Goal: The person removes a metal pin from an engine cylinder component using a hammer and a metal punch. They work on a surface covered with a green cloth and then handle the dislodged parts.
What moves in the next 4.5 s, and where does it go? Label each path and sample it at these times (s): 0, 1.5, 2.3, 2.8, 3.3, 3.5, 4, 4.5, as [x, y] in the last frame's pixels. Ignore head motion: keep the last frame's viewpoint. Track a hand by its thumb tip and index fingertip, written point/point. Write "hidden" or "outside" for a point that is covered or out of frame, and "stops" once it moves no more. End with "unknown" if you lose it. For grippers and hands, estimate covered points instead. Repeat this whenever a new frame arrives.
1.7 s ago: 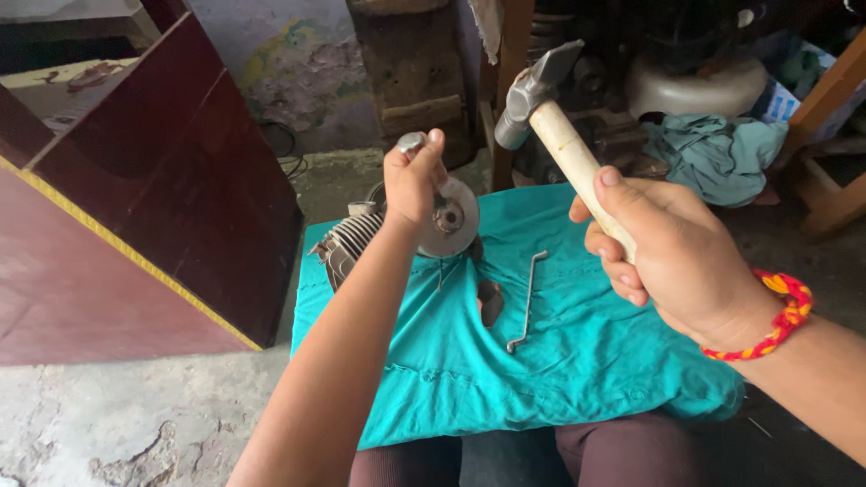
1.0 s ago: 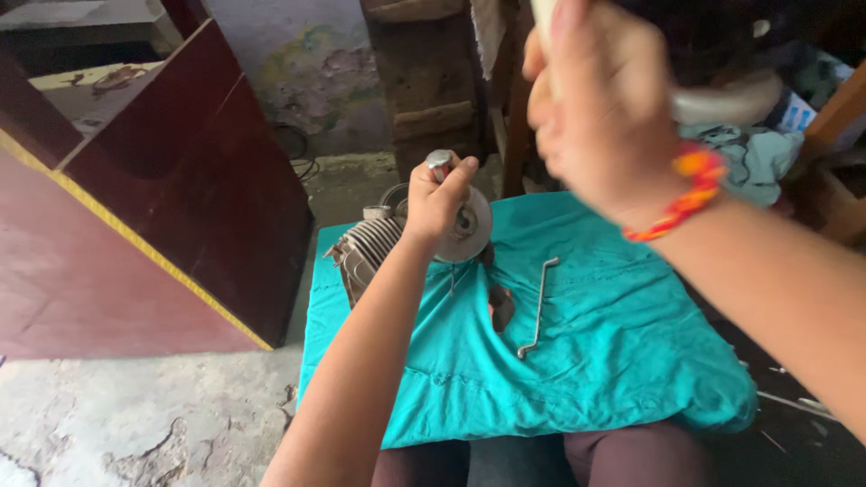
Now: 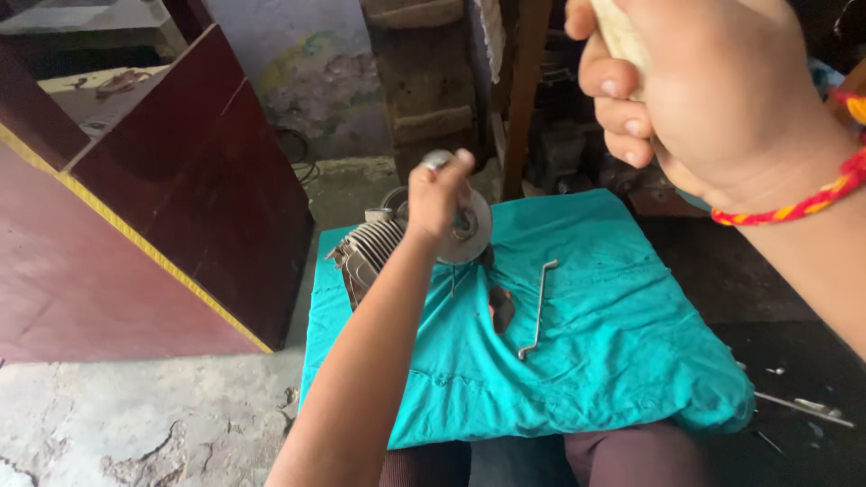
wooden-handled hammer: [614, 24] [514, 56] [601, 260] [594, 272] stops
red and silver metal punch: [437, 165] [443, 173] [417, 248] [450, 239] [461, 282] [441, 248] [469, 309] [455, 313]
left hand: [464, 156]/[456, 181] [477, 170]/[467, 190] [439, 232]/[431, 243] [447, 247]/[450, 228] [491, 283]/[458, 283] [483, 247]/[459, 261] [500, 311]/[467, 311] [484, 317]/[461, 323]
right hand: outside/[582, 44] [503, 113]/[521, 154] [610, 278]/[615, 277] [598, 289]/[609, 285] stops

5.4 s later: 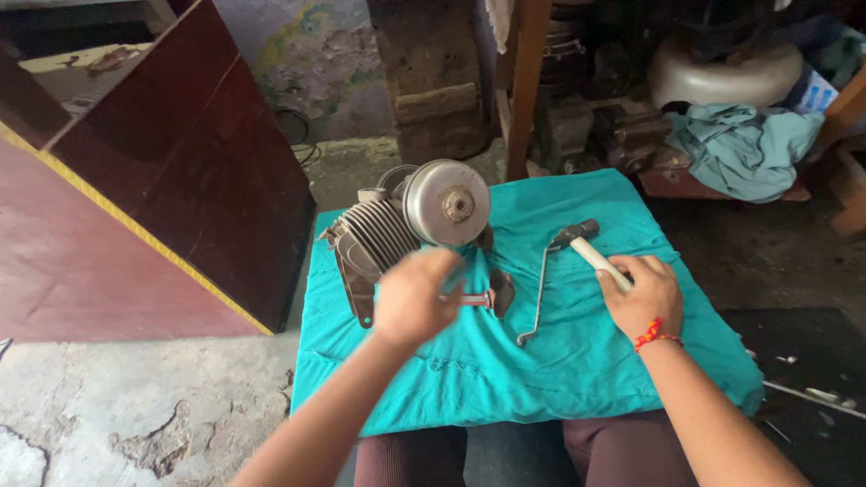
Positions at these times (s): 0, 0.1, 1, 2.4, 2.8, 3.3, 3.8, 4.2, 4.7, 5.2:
small engine with finned cylinder: [407, 219] [407, 219] [409, 211] [416, 225] [424, 224] [427, 212] stops
left hand: [459, 286]/[457, 265] [423, 249]/[406, 219] [372, 234]/[348, 242] [376, 250]/[356, 230] [402, 234]/[393, 180] [442, 186]/[424, 166] [444, 188]/[427, 171] [444, 190]/[425, 173] stops
right hand: [603, 273]/[613, 265] [604, 275]/[613, 266] [482, 150]/[462, 160] [510, 207]/[486, 212] [514, 207]/[491, 212] [504, 185]/[487, 195] [448, 236]/[464, 205] [449, 242]/[456, 217] [453, 243]/[456, 217] [457, 227]/[471, 257]

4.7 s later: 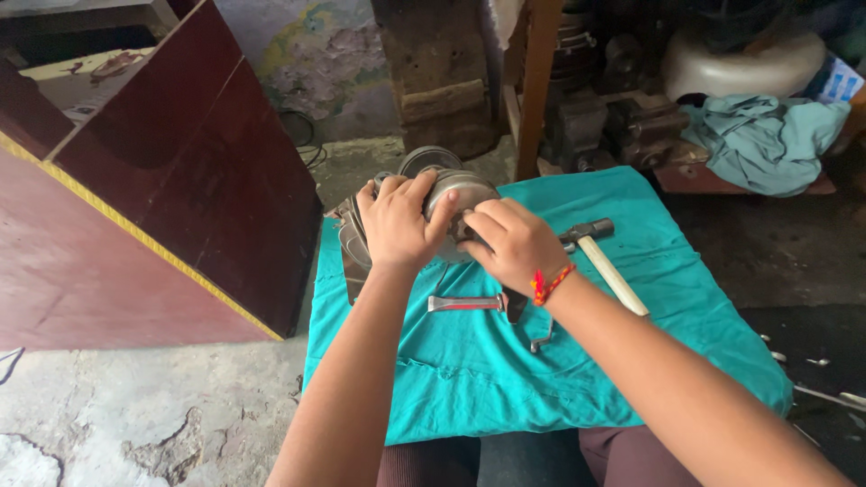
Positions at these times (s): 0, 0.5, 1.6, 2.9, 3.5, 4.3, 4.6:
wooden-handled hammer: [605, 266] [605, 266] [605, 266] [598, 257] [597, 248] [517, 307] [506, 275]
left hand: [455, 194]/[435, 177] [457, 199]/[435, 180] [409, 247]/[356, 195] [415, 221]/[375, 199] [416, 213]/[376, 201] stops
right hand: [466, 247]/[468, 220] [469, 231]/[483, 261] [482, 257]/[486, 226] [575, 281]/[595, 250] [584, 263]/[600, 271] [517, 315]/[535, 308] [506, 295]/[521, 291]

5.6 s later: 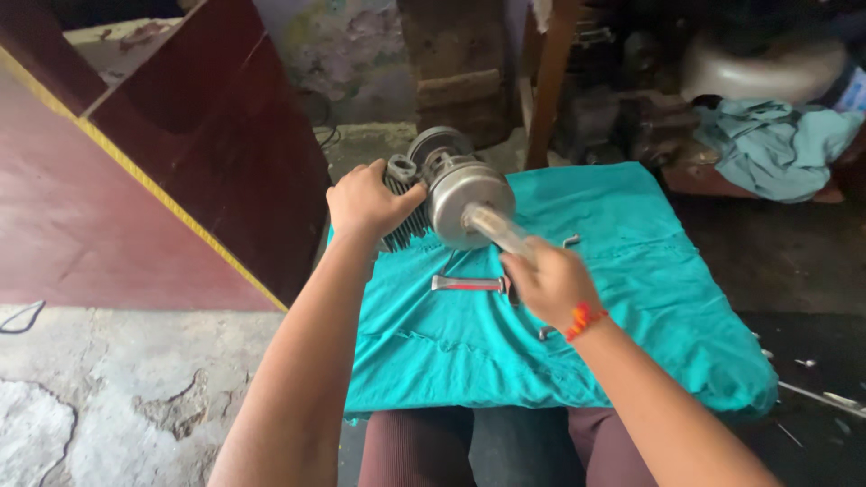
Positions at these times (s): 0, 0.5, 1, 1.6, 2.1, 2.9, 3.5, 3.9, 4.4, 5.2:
wooden-handled hammer: [506, 235] [605, 242] [618, 206] [562, 172] [555, 218] [674, 202] [580, 231] [563, 230] [676, 245] [606, 224]
small engine with finned cylinder: [432, 198] [433, 195] [430, 193] [426, 185] [421, 188] stops
left hand: [421, 193]/[387, 179] [423, 183]/[392, 179] [416, 177]/[388, 175] [413, 168]/[384, 175] [415, 163]/[383, 169] [412, 167]/[379, 166] stops
right hand: [517, 254]/[519, 250] [596, 273]/[563, 264] [625, 231]/[586, 239] [568, 193]/[533, 206] [554, 237]/[539, 252] [683, 243]/[630, 253] [575, 262]/[551, 274] [557, 265]/[533, 263] [644, 307]/[588, 290] [603, 250]/[610, 253]

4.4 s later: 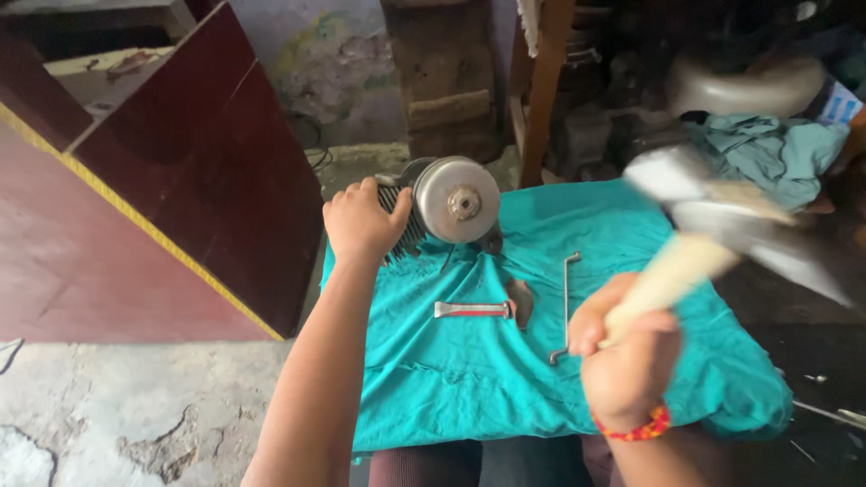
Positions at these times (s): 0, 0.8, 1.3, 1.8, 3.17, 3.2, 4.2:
wooden-handled hammer: [683, 266] [605, 242] [624, 268] stops
small engine with finned cylinder: [417, 206] [414, 205] [418, 208] [423, 209] [432, 231] stops
left hand: [408, 192]/[375, 194] [406, 193]/[372, 193] [406, 196]/[373, 195] [412, 173]/[373, 164] [505, 237]/[468, 202] [505, 238]/[468, 201] [489, 329]/[499, 312]
right hand: [656, 330]/[596, 312] [604, 268]/[611, 271] [630, 285]/[643, 275] stops

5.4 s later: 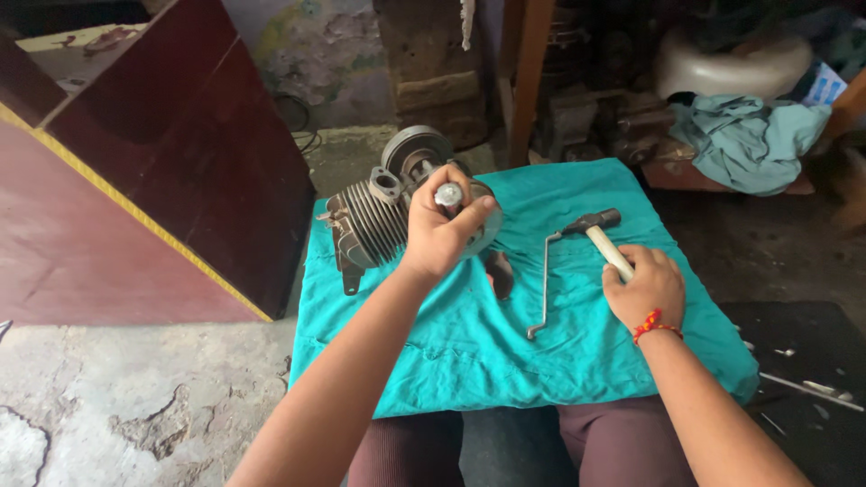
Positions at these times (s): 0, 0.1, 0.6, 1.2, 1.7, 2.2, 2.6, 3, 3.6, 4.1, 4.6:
wooden-handled hammer: [608, 249] [606, 247] [607, 248] [605, 247] [604, 244] [601, 245] [601, 244] [600, 246] [556, 161] outside [503, 170]
red and silver metal punch: [449, 199] [456, 196] [464, 216] [455, 188] [461, 191] [461, 196] [440, 194] [445, 200] [451, 194] [444, 187] [449, 194]
left hand: [493, 200]/[468, 203] [498, 199]/[475, 200] [498, 215]/[465, 207] [500, 200]/[459, 186] [500, 208]/[464, 188] [491, 215]/[476, 200] [481, 215]/[471, 203] [487, 219]/[474, 206] [489, 218]/[469, 206] [478, 209]/[468, 201] [488, 208]/[479, 204]
right hand: [610, 265]/[621, 252] [610, 264]/[621, 252] [609, 263]/[620, 255] [609, 262]/[621, 253] [606, 262]/[617, 254] [604, 261]/[614, 255] [604, 261]/[614, 255] [604, 262]/[615, 256] [596, 194]/[571, 227] [606, 88]/[567, 134] [534, 198]/[534, 215]

